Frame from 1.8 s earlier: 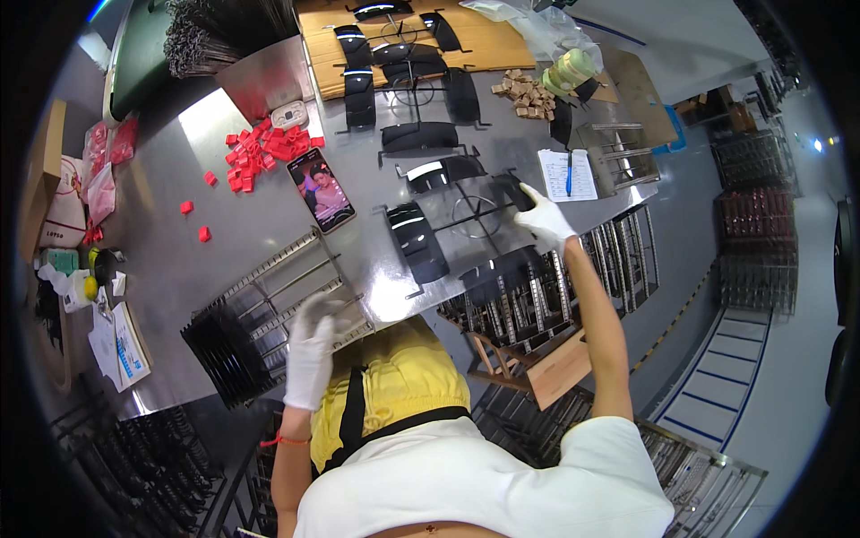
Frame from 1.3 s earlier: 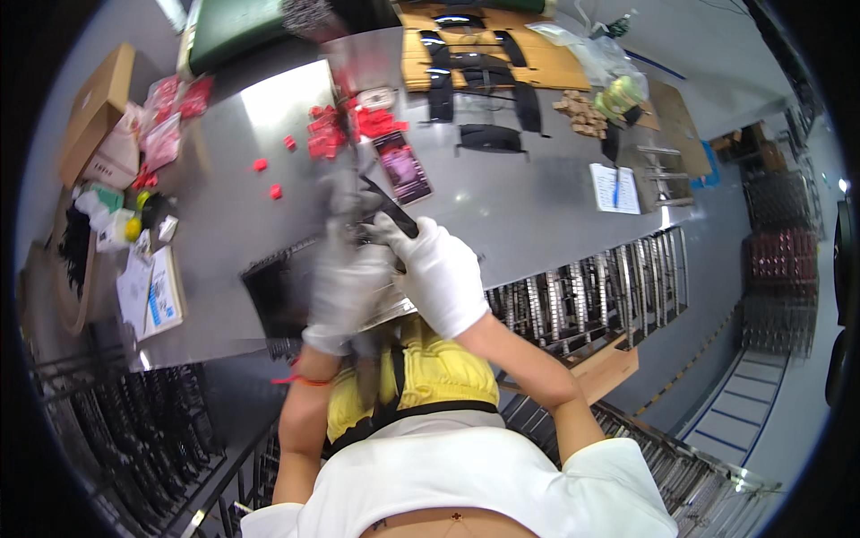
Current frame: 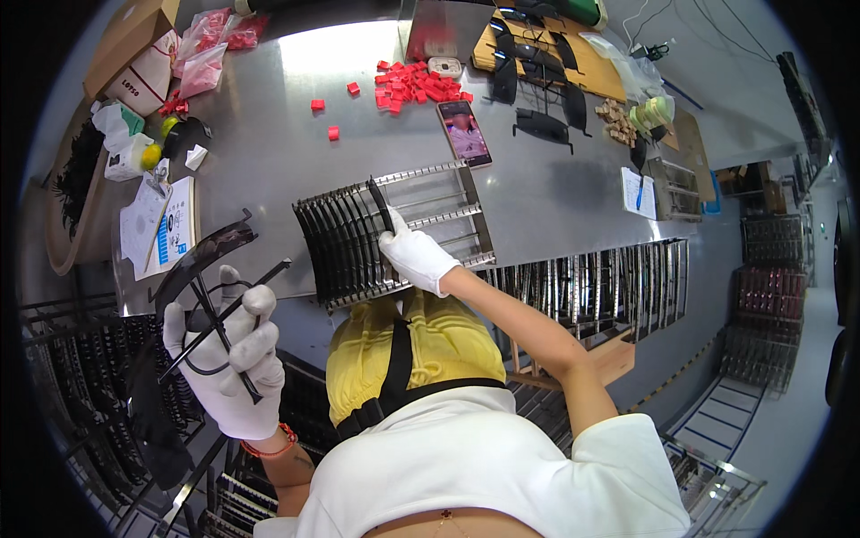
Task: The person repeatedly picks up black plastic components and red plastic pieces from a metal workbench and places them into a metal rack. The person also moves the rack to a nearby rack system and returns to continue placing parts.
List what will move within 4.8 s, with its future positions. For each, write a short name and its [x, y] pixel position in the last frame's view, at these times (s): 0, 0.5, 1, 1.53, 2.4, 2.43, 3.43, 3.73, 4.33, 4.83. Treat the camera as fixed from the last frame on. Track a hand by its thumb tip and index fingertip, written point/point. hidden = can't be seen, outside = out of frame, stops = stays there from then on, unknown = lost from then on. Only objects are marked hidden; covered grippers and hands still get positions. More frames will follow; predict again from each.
slotted metal rack: [396, 231] [396, 231] [396, 231] [396, 231] [405, 226] [403, 227] [559, 251] [557, 210] [565, 196] [565, 196]
black cross-shaped wire holder: [215, 323] [312, 339] [182, 342] [303, 287] [669, 146] [698, 146] hidden hidden hidden hidden
black cross-shaped wire holder: [540, 87] [540, 87] [540, 87] [540, 87] [540, 87] [540, 87] [550, 85] [636, 104] [627, 151] [402, 98]
curved black lens: [206, 256] [294, 228] [387, 213] hidden hidden hidden hidden hidden hidden hidden
curved black lens: [145, 383] [217, 333] [170, 440] [318, 231] hidden hidden hidden hidden hidden hidden
curved black lens: [575, 106] [575, 106] [575, 106] [575, 106] [575, 106] [575, 106] [583, 102] [646, 146] [621, 167] [593, 194]
curved black lens: [542, 70] [542, 70] [542, 70] [542, 70] [542, 70] [542, 70] [548, 67] [620, 53] [624, 105] [466, 59]
curved black lens: [504, 79] [504, 79] [504, 79] [504, 79] [504, 79] [504, 79] [505, 78] [483, 73] [410, 64] [299, 67]
curved black lens: [542, 125] [542, 125] [542, 125] [542, 125] [542, 125] [542, 125] [552, 126] [538, 131] [482, 154] [357, 218]
left hand: [174, 314]/[231, 268] [291, 303]/[362, 292] [163, 332]/[191, 277] [313, 301]/[321, 292] [470, 253]/[453, 195] [471, 248]/[463, 195] [592, 260]/[590, 255] [588, 227]/[586, 224] [631, 175]/[626, 129] [478, 73]/[481, 40]
right hand: [394, 253]/[395, 242] [365, 240]/[335, 204] [400, 260]/[401, 246] [384, 253]/[340, 223] [640, 157]/[614, 156] [679, 143]/[656, 137] [577, 99]/[585, 86] [640, 136]/[635, 125] [607, 183]/[610, 163] [588, 207]/[586, 201]

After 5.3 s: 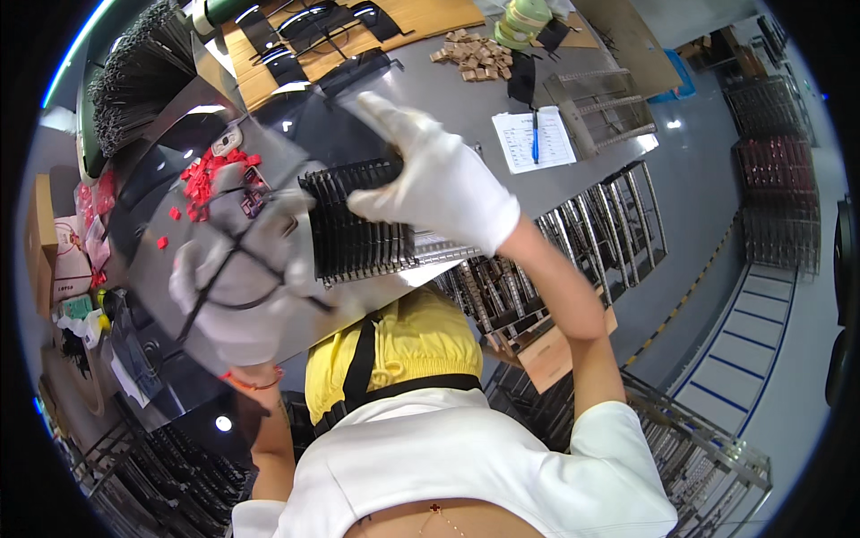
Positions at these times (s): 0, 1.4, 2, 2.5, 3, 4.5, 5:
black cross-shaped wire holder: [239, 245] [196, 284] [222, 285] [155, 333] [163, 325] [171, 327] [145, 341]
curved black lens: [327, 128] [413, 200] hidden hidden hidden hidden hidden
curved black lens: [155, 182] [179, 234] [209, 190] [458, 134] [427, 186] hidden hidden
curved black lens: [155, 363] [152, 371] [141, 353] hidden hidden hidden [148, 451]
left hand: [180, 246]/[237, 186] [147, 292]/[182, 247] [172, 260]/[242, 225] [184, 289]/[196, 259] [157, 299]/[188, 258] [162, 307]/[192, 268] [128, 341]/[141, 303]
right hand: [366, 188]/[373, 111] [424, 225]/[422, 200] [406, 197]/[440, 143] [441, 167]/[447, 127] [430, 219]/[437, 198] [412, 214]/[436, 191] [411, 223]/[452, 181]

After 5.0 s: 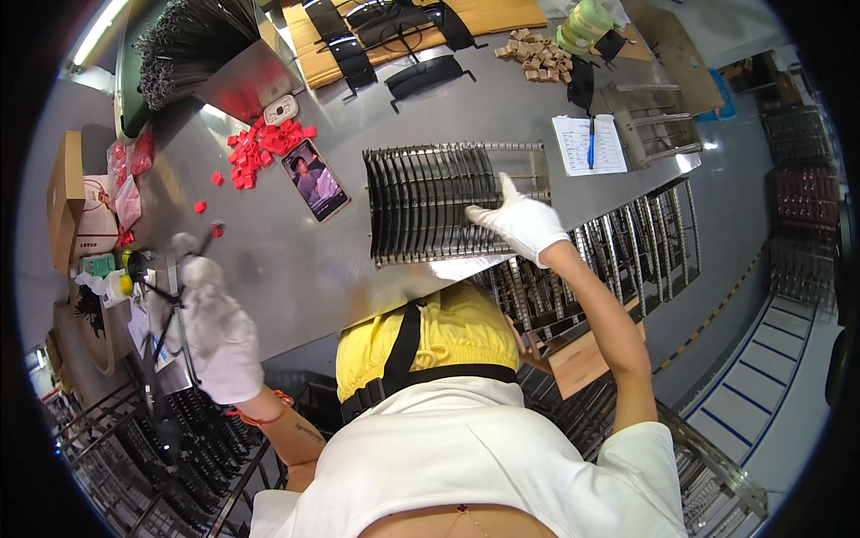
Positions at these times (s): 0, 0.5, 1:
black cross-shaped wire holder: [175, 303] [260, 245] [156, 291]
curved black lens: [161, 420] [330, 177] [505, 180]
left hand: [159, 299]/[180, 260] [280, 216]/[222, 208] [136, 316]/[119, 265]
right hand: [471, 211]/[513, 175] [354, 223]/[346, 157] [511, 208]/[513, 179]

